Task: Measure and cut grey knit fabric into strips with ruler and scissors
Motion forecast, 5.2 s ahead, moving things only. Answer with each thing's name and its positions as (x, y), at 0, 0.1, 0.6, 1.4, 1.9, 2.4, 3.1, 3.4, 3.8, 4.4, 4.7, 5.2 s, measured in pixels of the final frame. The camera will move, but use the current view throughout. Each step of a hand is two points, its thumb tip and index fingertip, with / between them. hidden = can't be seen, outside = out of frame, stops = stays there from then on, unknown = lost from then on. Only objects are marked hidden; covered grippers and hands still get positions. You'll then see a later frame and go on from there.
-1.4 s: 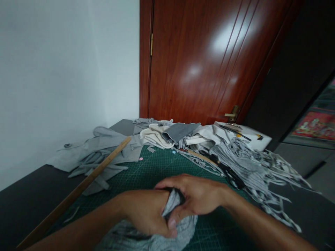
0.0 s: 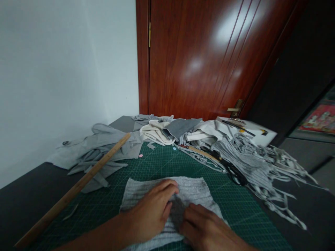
grey ribbed knit fabric piece: (175, 206) (178, 208) (176, 205) (172, 209) (167, 211) (167, 208) (177, 207) stops
long wooden ruler: (86, 179) (86, 179) (86, 179) (86, 179) (86, 179) (86, 179) (117, 148) (79, 189) (141, 188) (167, 196) (169, 200) (169, 202)
left hand: (169, 207)/(183, 198) (171, 209)/(183, 194) (185, 245)/(188, 191) outside/(176, 190) (144, 243)/(162, 190) outside/(166, 182) (118, 163)/(122, 154) (105, 162)/(102, 168) (160, 171)/(152, 174) (175, 197)/(170, 178) (176, 211)/(174, 192) (179, 238)/(178, 192)
right hand: (182, 238)/(181, 237) (184, 235)/(185, 241) (176, 216)/(177, 218) (177, 234)/(175, 186) (195, 248)/(180, 185) (186, 250)/(180, 179) (188, 213)/(187, 176) (193, 237)/(185, 193) (193, 240)/(186, 197) (191, 239)/(185, 198) stops

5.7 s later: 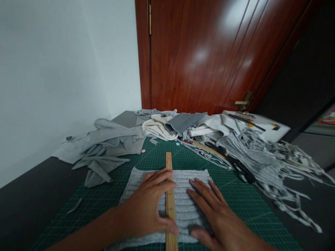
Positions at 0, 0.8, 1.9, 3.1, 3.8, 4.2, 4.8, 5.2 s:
long wooden ruler: (170, 197) (170, 194) (170, 187) stops
blue tailor's chalk: (178, 144) (178, 144) (176, 143) (176, 172) (177, 171) (174, 170) stops
left hand: (179, 234)/(178, 187) (180, 231)/(176, 175) (177, 226)/(175, 175) (177, 234)/(175, 175) (176, 234)/(175, 174) (172, 240)/(173, 175) (173, 205)/(176, 174) (173, 231)/(173, 176)
right hand: (192, 233)/(187, 194) (192, 236)/(187, 193) (175, 145)/(176, 140) (174, 171)/(176, 170) (173, 172)/(177, 172) (173, 170)/(175, 169) (173, 174)/(174, 175) (175, 172)/(174, 173)

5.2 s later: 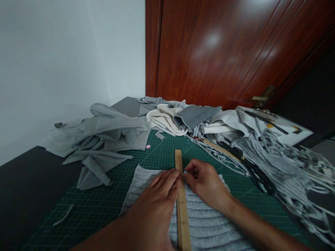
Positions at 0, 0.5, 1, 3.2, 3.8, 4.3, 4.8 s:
long wooden ruler: (181, 196) (181, 197) (181, 198) (182, 204) (182, 204) (182, 202) (181, 200)
blue tailor's chalk: (185, 174) (185, 176) (185, 177) hidden hidden (200, 207) (184, 175)
right hand: (187, 175)/(186, 177) (188, 177)/(187, 180) (188, 180)/(187, 183) (195, 229)/(197, 231) (197, 250)/(200, 249) (201, 216)/(203, 216) (187, 176)/(186, 178)

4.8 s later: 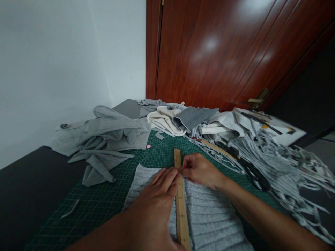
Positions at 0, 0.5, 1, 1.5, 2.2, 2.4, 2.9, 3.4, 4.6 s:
long wooden ruler: (180, 195) (180, 195) (180, 196) (181, 200) (181, 202) (181, 202) (181, 201) (181, 200) (173, 200)
blue tailor's chalk: (183, 172) (183, 172) (186, 197) (198, 222) outside hidden hidden hidden (186, 144)
left hand: outside/(182, 175) outside/(183, 175) outside/(184, 177) outside/(183, 176) outside/(184, 175) outside/(183, 175) outside/(183, 176) outside/(183, 177) (176, 213)/(180, 195)
right hand: (186, 174)/(184, 175) (186, 171)/(185, 173) (184, 200)/(190, 201) (194, 224)/(200, 224) outside (193, 239)/(197, 243) (193, 228)/(195, 230) (198, 212)/(196, 215) (238, 168)/(235, 168)

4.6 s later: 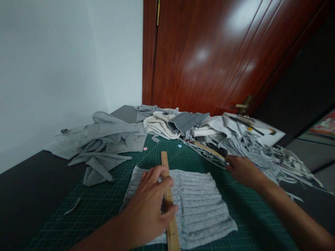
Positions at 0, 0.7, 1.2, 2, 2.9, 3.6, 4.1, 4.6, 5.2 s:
grey ribbed knit fabric piece: (181, 202) (181, 202) (181, 202) (181, 202) (177, 203) (174, 191) (175, 182) (168, 194) (179, 178)
long wooden ruler: (169, 195) (161, 164) (105, 155) (87, 176) stops
black tailor's scissors: (224, 155) (235, 164) (234, 162) (240, 166) (289, 134) (203, 156) (202, 149) (188, 190) (203, 160)
left hand: (171, 207)/(174, 190) (154, 187)/(163, 171) (106, 159)/(115, 149) (152, 235)/(148, 234) (147, 231)/(154, 216) (146, 172)/(143, 170) (156, 184)/(157, 183) unknown
right hand: (227, 166)/(225, 167) (244, 171)/(239, 171) (235, 168)/(234, 163) (236, 170)/(235, 168) (290, 141)/(287, 138) (207, 172)/(205, 157) (207, 163)/(203, 148) (197, 220)/(188, 192) (201, 187)/(199, 163)

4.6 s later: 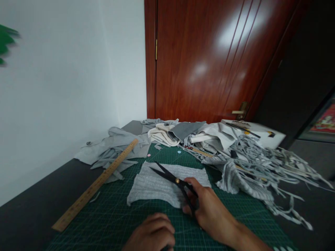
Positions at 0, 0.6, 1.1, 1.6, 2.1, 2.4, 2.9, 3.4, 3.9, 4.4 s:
grey ribbed knit fabric piece: (165, 187) (172, 173) (183, 161) (182, 176) (170, 152) (152, 137) (148, 130) (155, 137) (158, 141) (156, 145)
black tailor's scissors: (181, 184) (191, 159) (194, 156) (190, 167) (196, 158) (178, 168) (167, 179) (172, 170) stops
right hand: (189, 209)/(181, 186) (189, 179)/(188, 161) (190, 170)/(188, 153) (191, 185)/(185, 165) (187, 170)/(187, 162) (181, 189)/(170, 179) (174, 204)/(158, 192) (175, 197)/(166, 179) (173, 193)/(166, 181) (172, 199)/(164, 185)

